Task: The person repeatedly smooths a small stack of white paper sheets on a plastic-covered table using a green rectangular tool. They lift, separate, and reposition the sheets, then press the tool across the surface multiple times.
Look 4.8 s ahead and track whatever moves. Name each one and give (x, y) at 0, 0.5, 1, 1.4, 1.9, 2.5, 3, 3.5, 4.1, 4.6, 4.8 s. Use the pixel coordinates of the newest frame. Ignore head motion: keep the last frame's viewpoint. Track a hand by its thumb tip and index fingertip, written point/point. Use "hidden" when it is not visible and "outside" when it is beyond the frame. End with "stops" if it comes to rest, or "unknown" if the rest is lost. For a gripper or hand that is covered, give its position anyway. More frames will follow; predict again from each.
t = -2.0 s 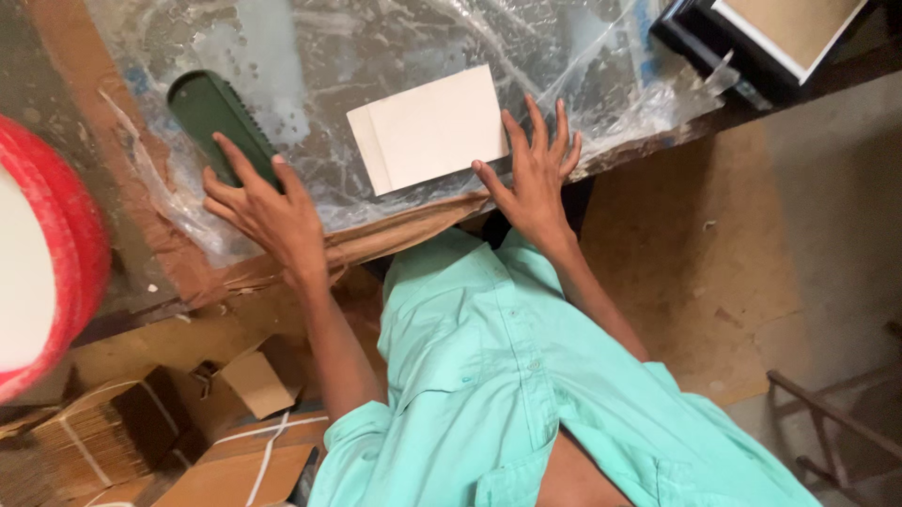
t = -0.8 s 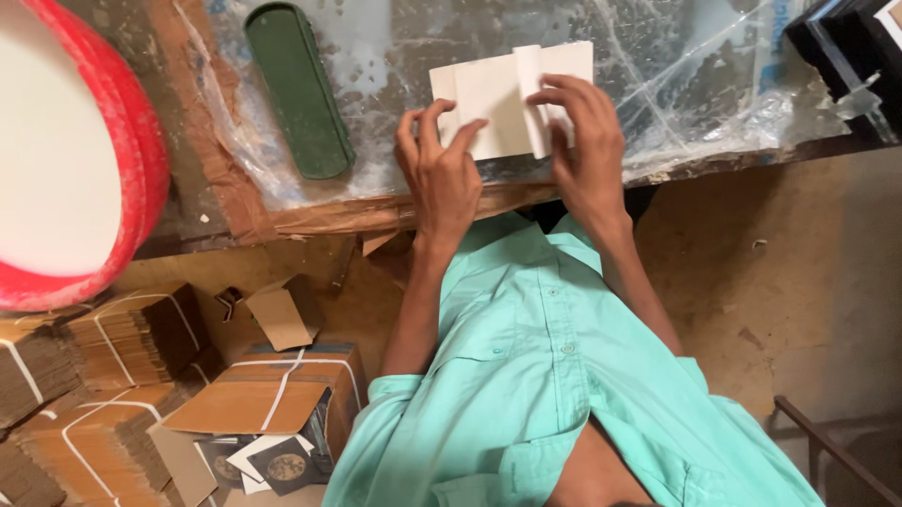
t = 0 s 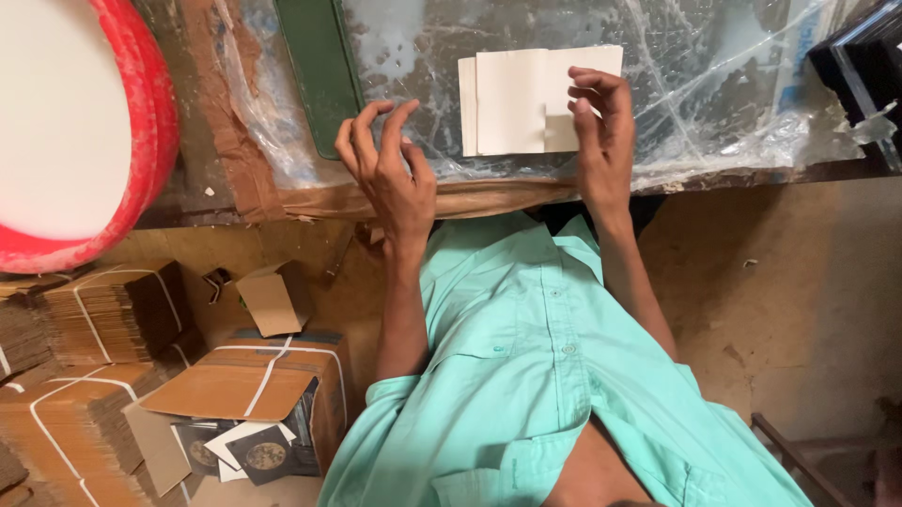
green rectangular brush: (320, 68) (320, 68) (320, 68) (320, 68) (320, 68) (320, 68) outside outside (571, 3) outside outside
left hand: (404, 150)/(414, 108) (408, 150)/(417, 113) (418, 159)/(427, 127) (418, 187)/(428, 158) (445, 214)/(452, 184) (422, 233)/(427, 207) (341, 13)/outside outside (564, 50)/outside (540, 37)/outside (389, 16)/outside
right hand: (577, 100)/(576, 79) (583, 110)/(585, 92) (520, 166)/(517, 122) (526, 152)/(536, 111) (505, 167)/(521, 135) (529, 43)/outside (580, 102)/(595, 44) (590, 87)/(613, 29) (490, 103)/(508, 19) (542, 113)/(581, 34) (602, 110)/(638, 65)

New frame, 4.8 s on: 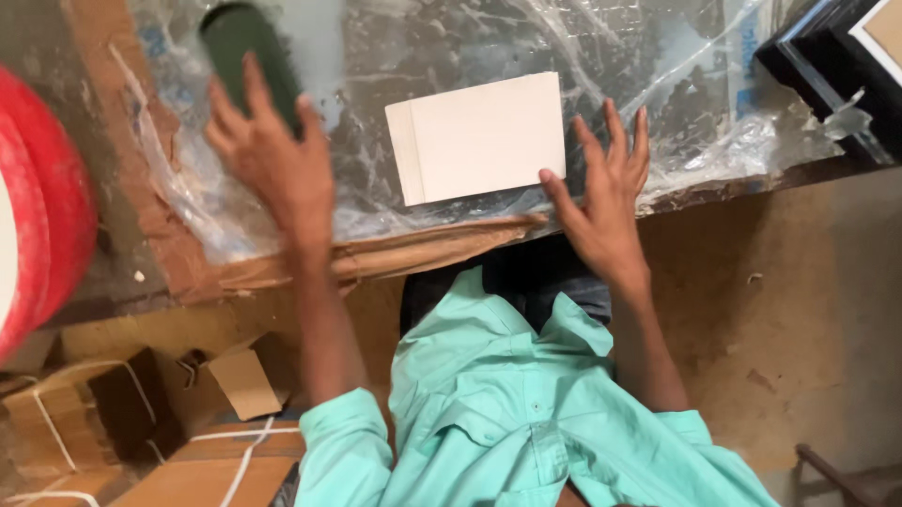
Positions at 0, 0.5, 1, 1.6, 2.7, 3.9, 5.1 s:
green rectangular brush: (257, 82) (248, 95) (248, 95) (248, 95) (487, 99) (258, 133) (258, 133)
white paper sheet: (486, 137) (470, 122) (441, 140) hidden hidden hidden hidden
white paper sheet: hidden hidden hidden (481, 141) (481, 141) (481, 141) (450, 141)
left hand: (317, 101)/(259, 57) (410, 176)/(423, 150) (279, 213)/(264, 178) (323, 122)/(228, 78) (539, 165)/(527, 119) (436, 202)/(456, 188) (344, 218)/(357, 181)
right hand: (546, 172)/(579, 121) (535, 155)/(518, 123) (452, 156)/(481, 134) (470, 148)/(481, 84) (412, 226)/(426, 168) (549, 169)/(547, 132) (513, 133)/(515, 114)

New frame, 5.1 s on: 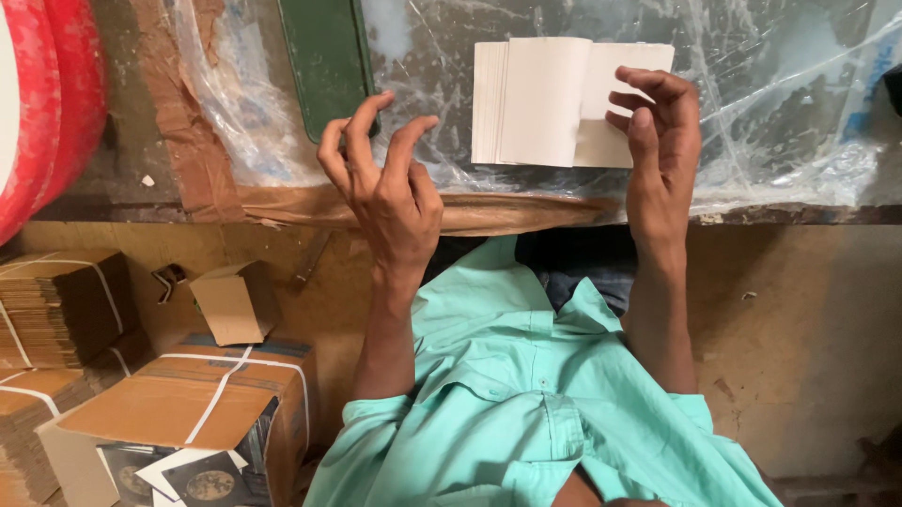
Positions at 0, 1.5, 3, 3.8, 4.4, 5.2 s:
white paper sheet: (550, 101) (589, 121) (593, 152) (598, 153) hidden hidden
white paper sheet: hidden hidden (517, 149) (519, 171) (425, 127) (602, 111)
left hand: (403, 165)/(431, 126) (549, 150)/(550, 131) (520, 178)/(521, 96) (511, 182)/(490, 105) (365, 156)/(312, 83) (516, 115)/(447, 31)
right hand: (635, 110)/(635, 85) (619, 106)/(596, 69) (615, 165)/(582, 97) (605, 162)/(622, 129) outside (629, 133)/(651, 110)

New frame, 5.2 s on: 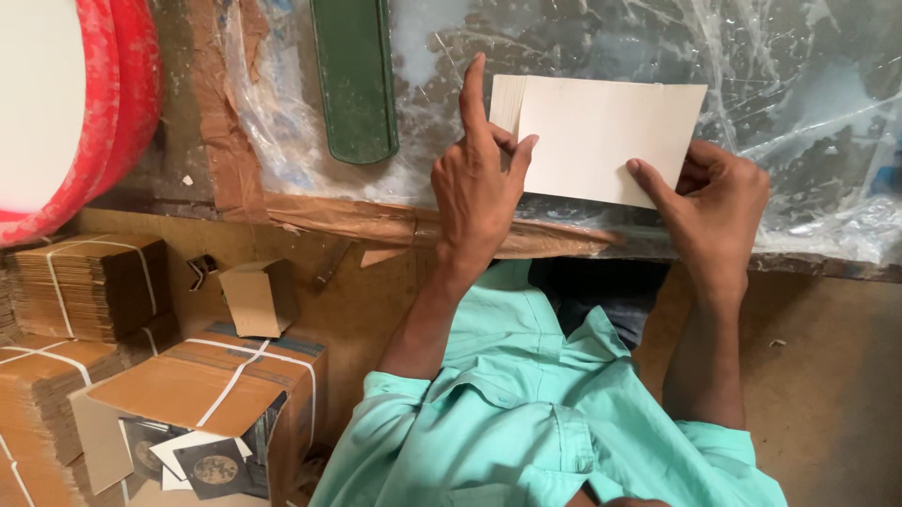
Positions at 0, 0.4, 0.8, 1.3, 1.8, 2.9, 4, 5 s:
green rectangular brush: (355, 68) (355, 68) (644, 104) (631, 119) (574, 61) (373, 56) (531, 85) (366, 49)
white paper sheet: (609, 141) (592, 139) (581, 136) (581, 136) (581, 136) (547, 108) hidden hidden
left hand: (529, 141)/(466, 63) (429, 89)/(333, 18) (595, 152)/(638, 66) (609, 189)/(638, 130) (584, 112)/(597, 52) (355, 171)/(376, 130) (545, 164)/(541, 97) (477, 122)/(494, 96)
right hand: (636, 163)/(658, 143) (623, 168)/(699, 127) (638, 179)/(691, 136) (480, 226)/(515, 136) (588, 198)/(666, 121) (546, 111)/(575, 93) (539, 209)/(585, 138) (609, 187)/(662, 144)

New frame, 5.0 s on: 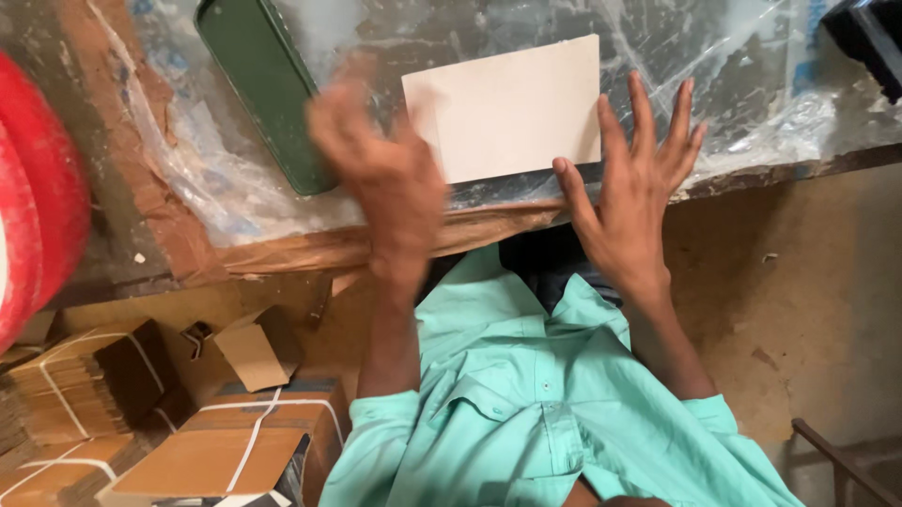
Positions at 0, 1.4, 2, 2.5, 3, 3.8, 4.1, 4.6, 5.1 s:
green rectangular brush: (273, 87) (273, 87) (273, 87) (273, 87) (273, 87) (343, 143) (560, 91) (470, 50) (277, 71)
white paper sheet: (513, 110) (513, 110) (513, 110) (491, 110) hidden hidden hidden hidden hidden
left hand: (414, 128)/(423, 100) (473, 177)/(503, 147) (468, 178)/(500, 147) (333, 202)/(344, 148) (325, 174)/(304, 137) (419, 169)/(375, 95) (574, 174)/(570, 119) (516, 106)/(490, 29) (445, 156)/(446, 112)
right hand: (557, 162)/(599, 107) (580, 122)/(607, 72) (608, 108)/(612, 89) (492, 133)/(528, 85) (461, 32)/outside (559, 175)/(626, 89) (453, 189)/(474, 145) (566, 137)/(625, 52) (579, 131)/(609, 74)

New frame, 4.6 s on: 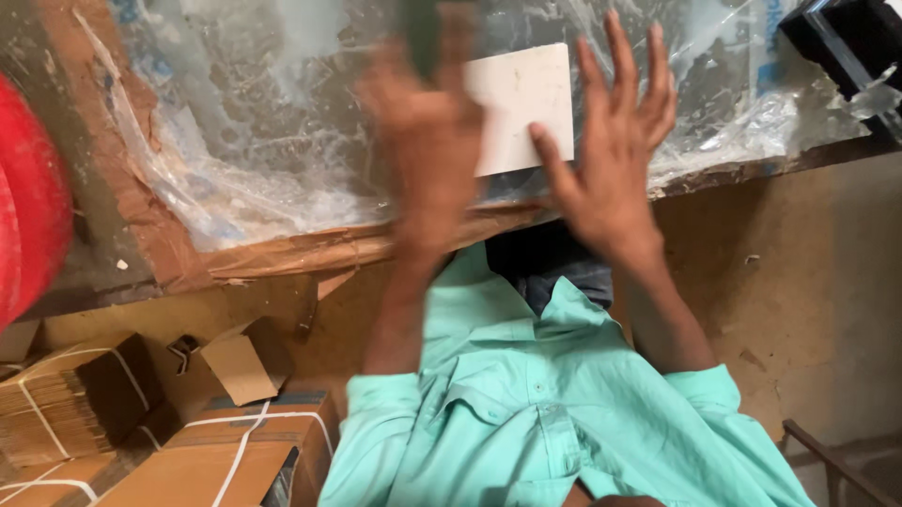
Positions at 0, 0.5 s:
green rectangular brush: (430, 42) (245, 71)
left hand: (484, 100)/(448, 22) (417, 151)/(414, 107)
right hand: (530, 126)/(582, 42) (546, 122)/(570, 64)

